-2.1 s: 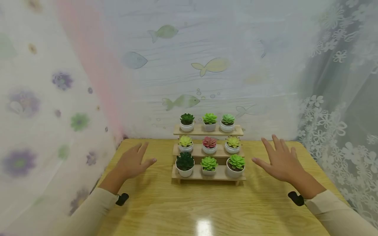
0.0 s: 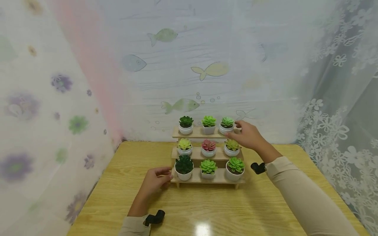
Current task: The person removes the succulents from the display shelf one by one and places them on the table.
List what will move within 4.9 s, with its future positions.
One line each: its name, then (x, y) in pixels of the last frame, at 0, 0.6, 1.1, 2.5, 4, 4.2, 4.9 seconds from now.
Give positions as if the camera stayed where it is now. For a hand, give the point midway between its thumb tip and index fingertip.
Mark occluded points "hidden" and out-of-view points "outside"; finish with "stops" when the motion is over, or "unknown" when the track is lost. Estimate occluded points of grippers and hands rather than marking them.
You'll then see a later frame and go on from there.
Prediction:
pale mint-green succulent in round white pot: (226, 125) (227, 125) (227, 124) (226, 139) (189, 188) (185, 192) (181, 196)
right hand: (228, 128) (225, 128) (226, 127) (224, 142) (187, 190) (184, 194) (180, 198)

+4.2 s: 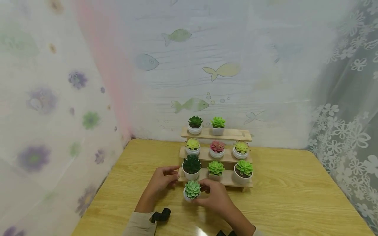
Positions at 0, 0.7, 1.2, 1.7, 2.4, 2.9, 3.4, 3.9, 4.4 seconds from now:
pale mint-green succulent in round white pot: (192, 191) (188, 196) (185, 195) stops
right hand: (191, 194) (187, 198) (183, 197) (183, 195) (187, 194) (192, 188) (200, 168) (209, 146) (215, 132)

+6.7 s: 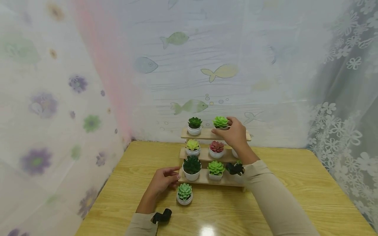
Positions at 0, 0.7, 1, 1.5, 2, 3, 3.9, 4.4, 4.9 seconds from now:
bright green succulent in square white pot: (221, 125) (221, 129) (221, 131) (220, 137) (220, 148) (212, 171) (206, 187) (204, 193) (203, 195)
right hand: (218, 123) (219, 126) (219, 128) (219, 135) (217, 145) (211, 170) (206, 186) (204, 192) (203, 194)

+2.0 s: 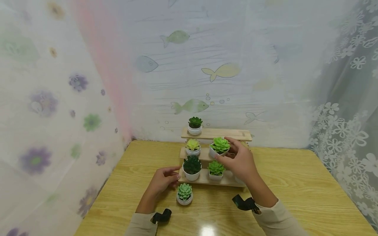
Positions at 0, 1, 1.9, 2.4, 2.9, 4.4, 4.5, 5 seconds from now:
bright green succulent in square white pot: (220, 148) (212, 171) (206, 187) (204, 193) (202, 195) stops
right hand: (218, 146) (211, 170) (206, 186) (204, 192) (203, 194) (200, 197) stops

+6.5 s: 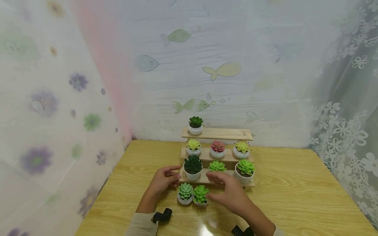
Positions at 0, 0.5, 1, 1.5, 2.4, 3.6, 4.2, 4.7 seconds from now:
right hand: (204, 184) (205, 171) (206, 157) (206, 145) (201, 129) (193, 123) stops

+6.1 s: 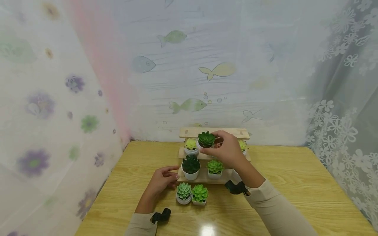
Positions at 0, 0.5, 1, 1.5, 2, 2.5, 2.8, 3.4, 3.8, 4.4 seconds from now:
dark green succulent in small round white pot: (206, 142) (208, 155) (211, 169) (215, 179) (218, 186) (217, 192) (216, 194) stops
right hand: (203, 142) (204, 155) (208, 171) (213, 180) (214, 189) (214, 193) stops

